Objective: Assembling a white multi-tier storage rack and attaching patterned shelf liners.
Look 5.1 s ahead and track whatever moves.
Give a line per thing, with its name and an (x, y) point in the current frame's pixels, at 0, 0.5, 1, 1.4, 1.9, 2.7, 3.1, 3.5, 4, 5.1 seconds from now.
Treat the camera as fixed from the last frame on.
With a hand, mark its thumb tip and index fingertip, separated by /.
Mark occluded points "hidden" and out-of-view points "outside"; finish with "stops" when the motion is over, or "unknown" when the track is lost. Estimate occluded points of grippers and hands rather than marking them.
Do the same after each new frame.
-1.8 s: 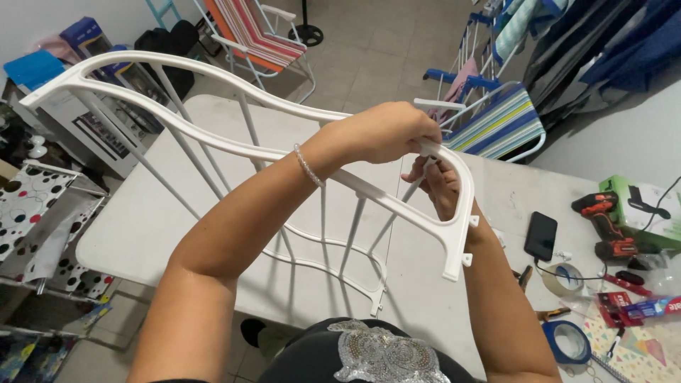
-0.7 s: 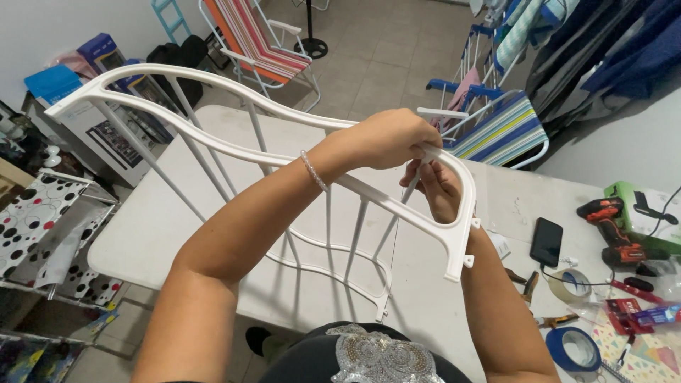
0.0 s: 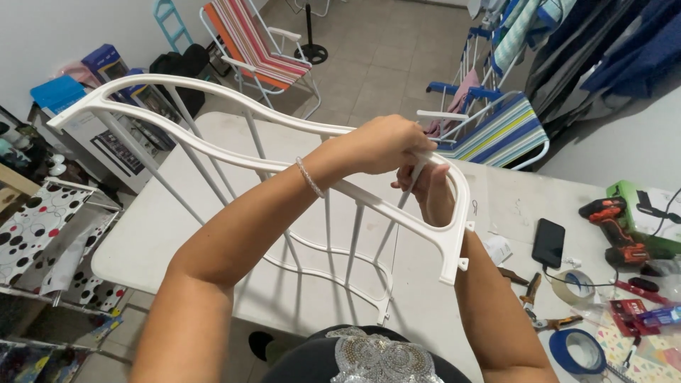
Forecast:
white tiered rack with curved sides: (300, 211) (298, 211) (299, 208) (291, 209) (294, 206) (284, 201) (277, 202) (289, 206) (283, 195) (301, 186)
left hand: (411, 162)/(426, 152) (413, 149)/(435, 130) (408, 165)/(407, 150) (360, 204)/(371, 197) (363, 198)/(376, 192) (367, 202)/(362, 158) (372, 202)/(369, 167) (293, 185)/(272, 135) (296, 167)/(300, 161) (389, 100)/(352, 161)
right hand: (457, 162)/(403, 174) (437, 142)/(419, 174) (450, 164)/(414, 156) (366, 208)/(358, 217) (371, 207)/(356, 206) (372, 178)/(344, 200) (370, 176)/(343, 197) (419, 181)/(387, 206) (425, 186)/(387, 206) (396, 153)/(419, 168)

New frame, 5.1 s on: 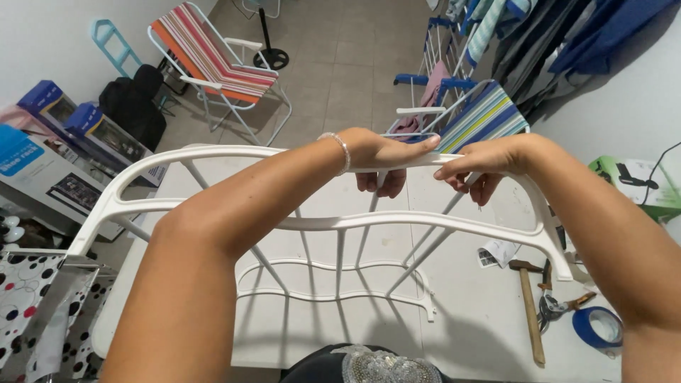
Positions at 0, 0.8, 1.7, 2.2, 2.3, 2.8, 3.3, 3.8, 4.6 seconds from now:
white tiered rack with curved sides: (340, 229) (329, 230) (316, 239) (303, 253) (297, 250) (278, 245) (276, 240) (261, 241) (259, 245)
left hand: (432, 132)/(392, 196) (431, 125)/(396, 136) (396, 207)/(354, 243) (309, 180)/(276, 190) (286, 184)/(255, 203) (285, 177)/(265, 243) (294, 191)/(262, 229) (230, 167)/(254, 167) (185, 181)/(182, 206)
right hand: (435, 180)/(457, 190) (434, 180)/(444, 155) (413, 246)/(440, 243) (389, 207)/(406, 202) (339, 177)/(358, 164) (253, 165)/(287, 183) (282, 164)/(304, 165) (272, 158)/(281, 141) (176, 180)/(211, 183)

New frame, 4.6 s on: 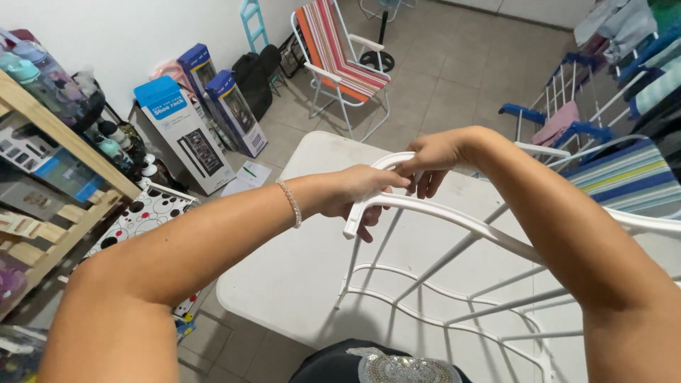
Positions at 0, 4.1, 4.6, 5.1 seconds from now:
white tiered rack with curved sides: (463, 266) outside outside outside
left hand: (409, 183)/(390, 204) outside outside outside

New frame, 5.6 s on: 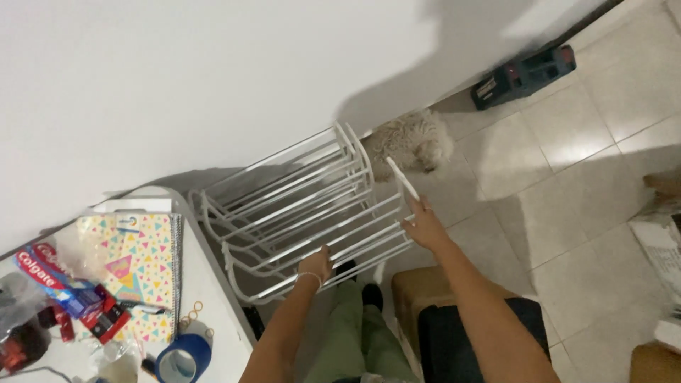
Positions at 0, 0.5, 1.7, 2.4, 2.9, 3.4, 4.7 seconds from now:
white tiered rack with curved sides: (325, 243) (310, 224) (366, 214) (366, 214) hidden hidden hidden
left hand: (332, 262)/(327, 254) (326, 247)/(316, 251) unknown
right hand: (401, 221)/(408, 194) (450, 315)/(464, 294) outside outside outside outside outside

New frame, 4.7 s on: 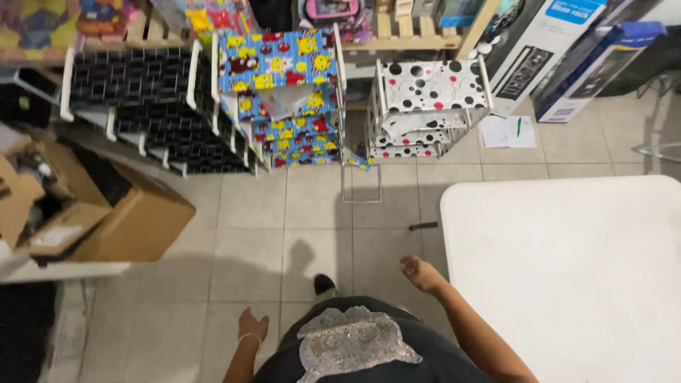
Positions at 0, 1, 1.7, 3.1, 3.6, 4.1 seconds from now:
polka-dot shelf rack: (428, 106) (428, 106) (425, 110) outside outside outside
left hand: (268, 313)/(246, 307) (335, 185)/(325, 178) (332, 192)/(320, 192) (405, 111)/(408, 97) (617, 211)/outside outside
right hand: (401, 268)/(401, 263) (425, 133)/(420, 138) (424, 117)/(423, 125) outside unknown

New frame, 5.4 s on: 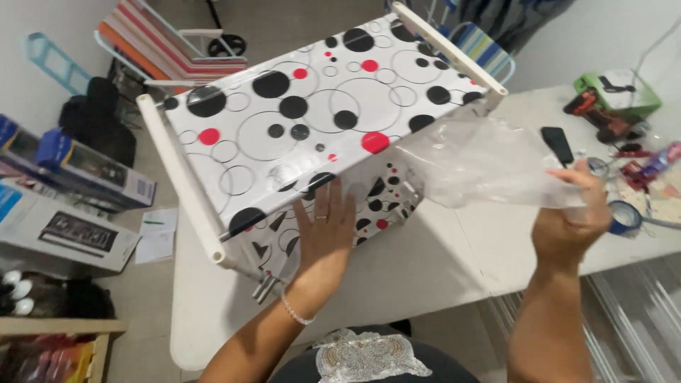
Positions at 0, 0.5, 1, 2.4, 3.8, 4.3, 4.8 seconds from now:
polka-dot shelf rack: (319, 149) (334, 139) (329, 141) (343, 147) stops
clear plastic bag: (490, 165) (619, 156) hidden (558, 200) (489, 223) stops
polka-dot shelf liner sheet: (340, 207) (340, 207) (340, 207) (340, 207) (397, 208) (390, 215) (385, 220)
bundle of gray metal rods: (266, 285) (266, 285) (266, 285) (266, 285) (266, 285) (307, 225) (291, 212)
left hand: (323, 239)/(350, 190) (349, 234)/(338, 188) (382, 213)/(336, 176) (484, 225)/(484, 213) (415, 258)/(413, 244) (347, 186)/(337, 172) (324, 178)/(310, 182)
right hand: (559, 175)/(557, 175) outside unknown

